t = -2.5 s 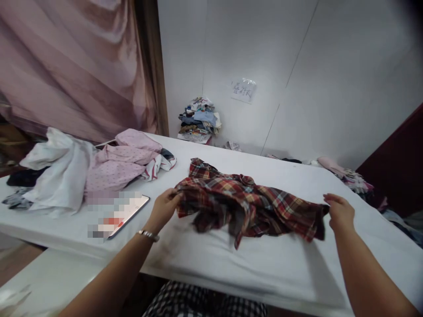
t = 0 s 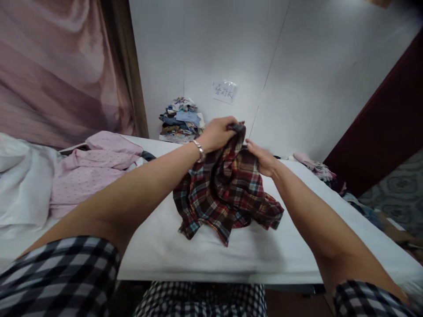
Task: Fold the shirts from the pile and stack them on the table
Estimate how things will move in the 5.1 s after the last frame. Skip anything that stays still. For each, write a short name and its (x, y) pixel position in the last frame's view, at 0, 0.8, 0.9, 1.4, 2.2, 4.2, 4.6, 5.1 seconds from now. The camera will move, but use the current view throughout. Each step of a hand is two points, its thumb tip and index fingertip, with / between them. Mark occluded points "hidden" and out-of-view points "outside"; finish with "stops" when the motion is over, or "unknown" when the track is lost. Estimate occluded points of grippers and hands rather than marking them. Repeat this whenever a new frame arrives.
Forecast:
red and brown plaid shirt: (226, 187) (227, 97) (248, 101) (223, 200) (236, 201) (222, 212) (225, 199) (239, 184)
left hand: (231, 132)/(237, 129) (229, 166)/(223, 159) (206, 152)/(205, 145) (213, 238)/(224, 238) (200, 206)/(208, 200) unknown
right hand: (246, 145)/(242, 144) (279, 34)/(279, 24) (296, 59)/(310, 50) (279, 204)/(284, 202) (283, 224)/(298, 212) (257, 265)/(253, 259) (290, 243)/(277, 232) (290, 176)/(288, 175)

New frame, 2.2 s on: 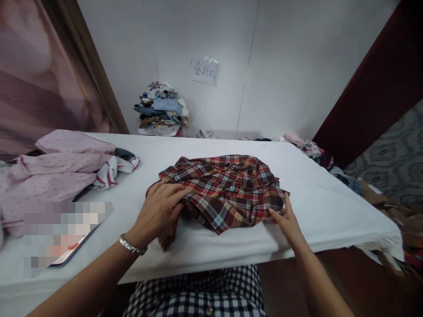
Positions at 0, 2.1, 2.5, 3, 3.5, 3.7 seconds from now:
red and brown plaid shirt: (221, 191) (210, 203) (208, 191) (223, 173) (217, 92) (210, 161)
right hand: (270, 208)/(286, 193) (247, 249)/(243, 244) (276, 226)/(264, 216) (275, 158)/(273, 158) (375, 56)/(346, 69) (295, 170)/(291, 160)

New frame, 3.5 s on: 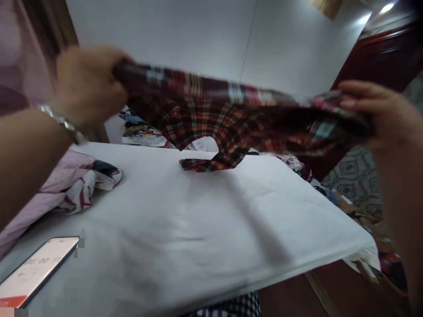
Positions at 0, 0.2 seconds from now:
red and brown plaid shirt: (221, 114) (212, 181)
right hand: (358, 104)/(336, 110) (294, 191)/(288, 180)

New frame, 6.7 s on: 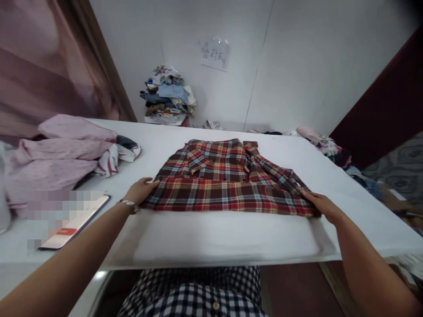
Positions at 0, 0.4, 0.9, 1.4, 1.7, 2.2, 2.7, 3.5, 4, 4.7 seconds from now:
red and brown plaid shirt: (221, 179) (224, 178) (223, 178) (221, 185) (220, 183) (220, 181) (224, 180) (229, 184) (243, 182) (226, 180)
left hand: (161, 180)/(155, 181) (166, 173)/(165, 174) (159, 191)/(155, 183) unknown
right hand: (302, 192)/(300, 194) (295, 188)/(295, 190) (294, 188)/(291, 190) (303, 197)/(303, 202) (290, 187)/(292, 189) (285, 175)/(284, 180) (274, 194)/(271, 187) (281, 195)/(278, 190) (281, 194)/(279, 186) (283, 192)/(281, 188)

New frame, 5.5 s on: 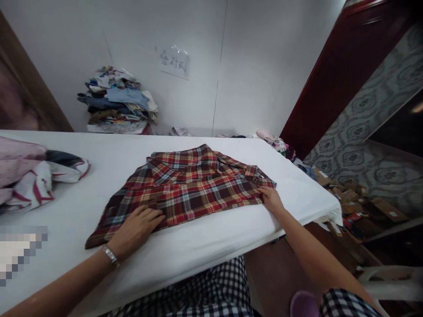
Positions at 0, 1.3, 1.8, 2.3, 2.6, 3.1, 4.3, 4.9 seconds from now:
red and brown plaid shirt: (192, 188) (193, 188) (198, 195) (196, 196) (189, 199) (188, 198) (194, 200) (191, 203)
left hand: (154, 217)/(167, 215) (137, 223)/(152, 217) (166, 205)/(169, 197) (157, 194)/(149, 196) (123, 186)/(113, 192) (155, 183)/(151, 176) stops
right hand: (264, 193)/(257, 189) (271, 199)/(259, 194) (241, 198)/(233, 192) (212, 207)/(208, 197) (212, 207)/(208, 197) (213, 197)/(209, 194) (223, 149)/(224, 151) (214, 136)/(215, 137)

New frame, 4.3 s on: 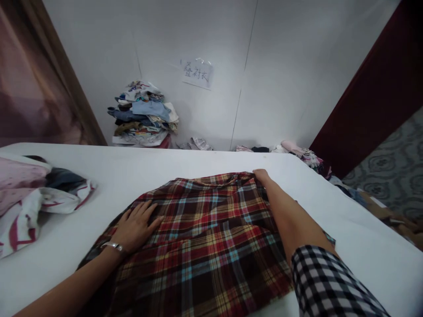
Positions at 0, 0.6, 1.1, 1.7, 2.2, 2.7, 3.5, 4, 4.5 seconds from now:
red and brown plaid shirt: (208, 238) (205, 241) (205, 245) (205, 238) (204, 239) (206, 232) (196, 264) (210, 270) (206, 268)
left hand: (160, 218)/(156, 205) (159, 218)/(156, 205) (158, 203)/(158, 198) (164, 177)/(159, 178) (158, 183)/(157, 183) (158, 182)/(154, 184) (128, 260)/(133, 265) (110, 278)/(123, 278) (97, 307)/(113, 303)
right hand: (248, 170)/(249, 172) (238, 154)/(239, 154) (262, 177)/(263, 182) (259, 181)/(261, 186) (244, 166)/(246, 161) (255, 145)/(257, 138) (312, 231)/(306, 218) (340, 241)/(335, 231) (326, 259)/(320, 245)

